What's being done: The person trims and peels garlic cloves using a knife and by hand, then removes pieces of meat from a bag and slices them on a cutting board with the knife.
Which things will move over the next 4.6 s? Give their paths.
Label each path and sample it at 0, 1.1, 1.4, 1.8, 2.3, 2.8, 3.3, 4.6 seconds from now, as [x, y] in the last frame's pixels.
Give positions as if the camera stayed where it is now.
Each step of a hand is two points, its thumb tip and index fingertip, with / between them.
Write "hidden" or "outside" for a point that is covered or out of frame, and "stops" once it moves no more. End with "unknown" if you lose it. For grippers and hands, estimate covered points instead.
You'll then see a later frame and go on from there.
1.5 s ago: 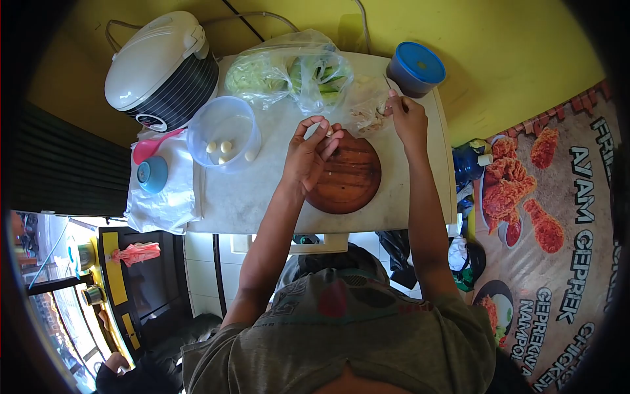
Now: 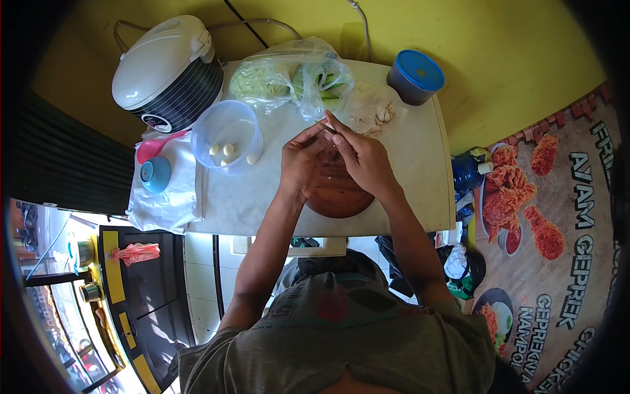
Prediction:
black-handled knife: [333, 131] [331, 139] [333, 139] [333, 138] [330, 133] [352, 149] [371, 142] [333, 131]
right hand: [336, 140]/[330, 114] [338, 148]/[331, 118] [339, 148]/[331, 119] [340, 149]/[331, 123] [337, 143]/[329, 123] [347, 129]/[330, 131] [375, 120]/[355, 116] [338, 133]/[332, 117]

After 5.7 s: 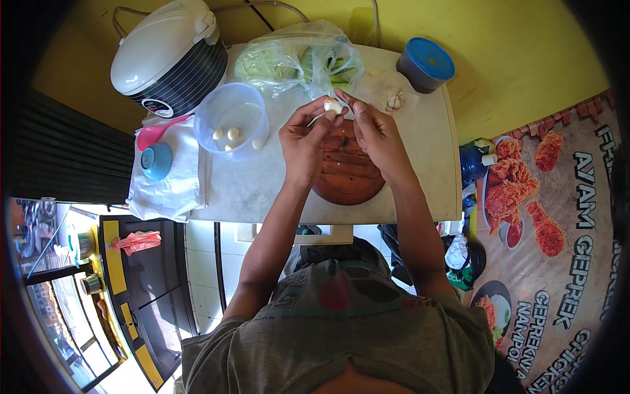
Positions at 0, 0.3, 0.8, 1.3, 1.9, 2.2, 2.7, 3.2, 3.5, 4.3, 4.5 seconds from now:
black-handled knife: [348, 110] [343, 109] [352, 112] [340, 111] [350, 115] [369, 132] [365, 108] [409, 102] [403, 100] [358, 117] [356, 120]
plump garlic clove: [333, 106] [334, 106] [334, 107] [331, 107] [338, 113] [343, 117] [345, 119] [346, 122] [347, 120] [351, 115] [350, 115]
left hand: [330, 114]/[327, 99] [328, 116]/[325, 100] [332, 115]/[326, 98] [328, 114]/[325, 102] [334, 119]/[334, 104] [339, 120]/[343, 104] [343, 120]/[344, 111] [342, 125]/[345, 113] [343, 123]/[347, 112] [344, 122]/[345, 108] [346, 124]/[343, 108]
right hand: [356, 104]/[338, 100] [348, 109]/[335, 96] [355, 106]/[337, 106] [346, 114]/[335, 101] [355, 111]/[342, 117] [368, 108]/[348, 112] [354, 118]/[356, 114] [398, 100]/[402, 106] [397, 98]/[400, 98] [364, 125]/[358, 100] [360, 128]/[358, 98]

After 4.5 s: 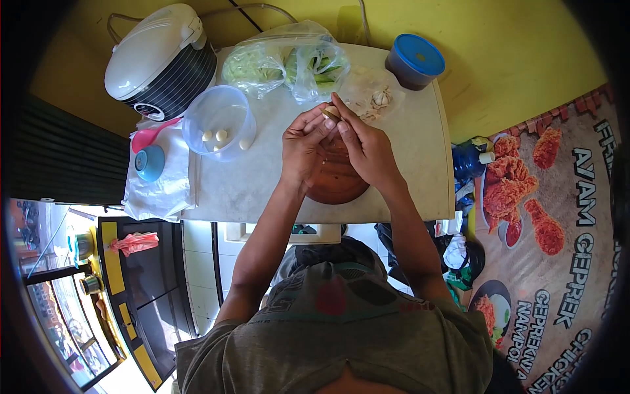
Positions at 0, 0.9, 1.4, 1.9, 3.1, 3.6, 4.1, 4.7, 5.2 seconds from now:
black-handled knife: [336, 117] [343, 107] [400, 98] [387, 93] [349, 106] [364, 117] [397, 95] [334, 116] [350, 115]
plump garlic clove: [331, 113] [326, 111] [324, 113] [326, 115] [341, 104] [330, 115] [325, 112] [334, 116] [337, 118]
right hand: [340, 125]/[336, 96] [346, 108]/[330, 103] [392, 86]/[383, 91] [378, 98]/[382, 97] [350, 106]/[330, 106] [366, 97]/[343, 99] [388, 93]/[386, 93] [343, 122]/[338, 97] [351, 114]/[340, 98]

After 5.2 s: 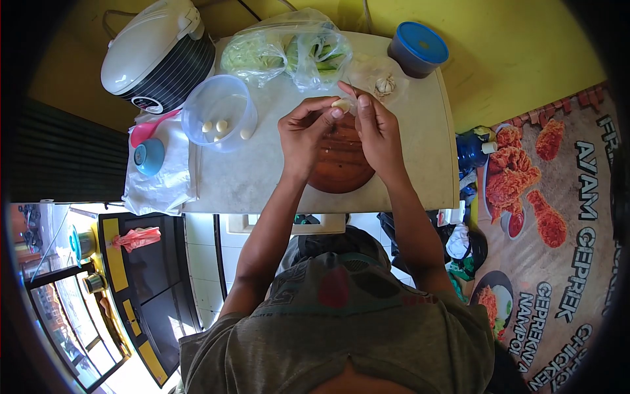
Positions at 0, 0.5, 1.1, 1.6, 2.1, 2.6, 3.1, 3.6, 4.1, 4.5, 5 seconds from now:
black-handled knife: [354, 101] [333, 100] [351, 118] [332, 97] [346, 117] [328, 99] [332, 96] [351, 121] [334, 98] stops
plump garlic clove: [341, 105] [329, 103] [331, 100] [325, 99] [325, 98] [327, 98] [330, 102] stops
left hand: [339, 112]/[335, 98] [330, 111]/[327, 100] [327, 108]/[324, 93] [325, 109]/[321, 95] [322, 108]/[319, 92] [320, 110]/[320, 97] [324, 116]/[327, 103] [321, 114]/[319, 103] stops
right hand: [355, 101]/[343, 85] [338, 108]/[332, 84] [355, 94]/[329, 90] [336, 103]/[329, 83] [345, 95]/[323, 89] [335, 105]/[329, 87] [342, 100]/[337, 99] [350, 99]/[342, 117] [340, 105]/[331, 99] [344, 106]/[323, 104] [342, 108]/[329, 97]

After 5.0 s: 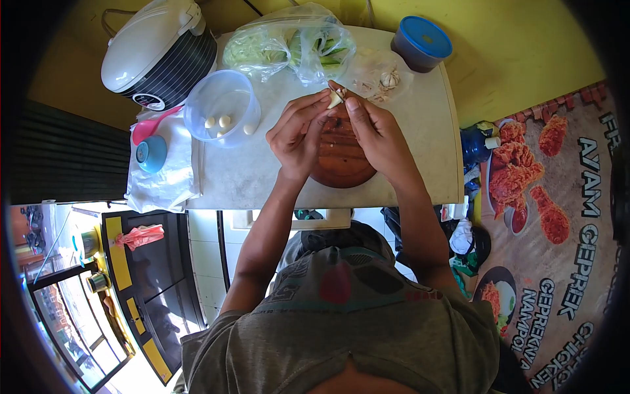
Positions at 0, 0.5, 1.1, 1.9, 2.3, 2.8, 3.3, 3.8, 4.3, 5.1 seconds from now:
black-handled knife: [343, 96] [344, 96] [359, 121] [398, 93] [403, 82] [402, 81] [352, 92] [351, 91] [343, 94] [386, 98]
plump garlic clove: [335, 99] [334, 101] [335, 94] [313, 86] [320, 88] [327, 90] [339, 89] [347, 96] [347, 93] [335, 90]
left hand: [329, 111]/[327, 100] [326, 111]/[327, 101] [329, 106]/[326, 92] [306, 96]/[314, 91] [311, 97]/[317, 85] [320, 96]/[324, 85] [338, 99]/[333, 87] [346, 107]/[342, 93] [343, 105]/[337, 95] [330, 99]/[330, 82]
right hand: [348, 101]/[335, 91] [350, 98]/[334, 107] [360, 92]/[342, 100] [399, 68]/[385, 73] [390, 80]/[398, 88] [390, 80]/[398, 82] [358, 95]/[353, 71] [353, 97]/[344, 76] [348, 103]/[346, 70] [391, 76]/[364, 73]

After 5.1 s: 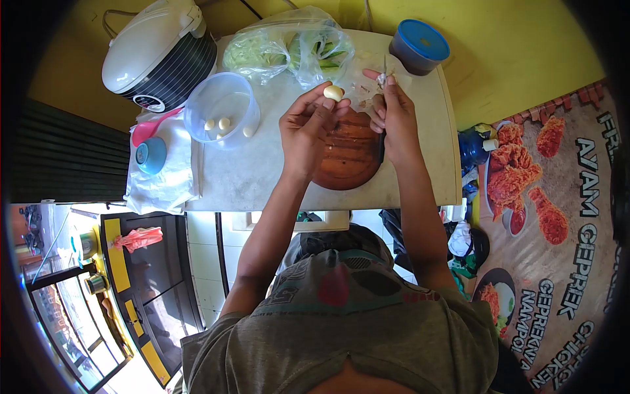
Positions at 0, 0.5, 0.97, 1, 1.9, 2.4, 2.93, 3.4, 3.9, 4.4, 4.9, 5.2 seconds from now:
black-handled knife: [384, 100] [399, 81] [394, 81] [395, 82] [276, 84] [397, 91] [384, 98] [383, 103] [405, 89] [433, 124] [375, 131] [354, 133]
plump garlic clove: [334, 93] [320, 112] [305, 114] [303, 114] hidden hidden hidden hidden hidden hidden hidden hidden
slim unpeeled garlic clove: hidden hidden hidden hidden hidden hidden hidden [363, 99] [385, 83] [409, 104] [331, 127] [325, 127]
left hand: [329, 102]/[328, 85] [321, 115]/[320, 107] [305, 119]/[303, 110] [303, 119]/[301, 110] [202, 123]/[206, 115] [367, 130]/[376, 119] [369, 111]/[365, 104] [362, 117]/[364, 112] [366, 116]/[368, 105] [345, 108]/[347, 100] [332, 136]/[332, 117] [325, 131]/[326, 118]
right hand: [389, 79]/[362, 76] [390, 79]/[393, 86] [385, 80]/[391, 84] [384, 80]/[390, 83] [246, 97]/[252, 98] [389, 90]/[390, 90] [374, 103]/[376, 96] [369, 101]/[371, 90] [384, 88]/[389, 81] [410, 105]/[410, 107] [356, 127]/[352, 121] [354, 140]/[349, 124]

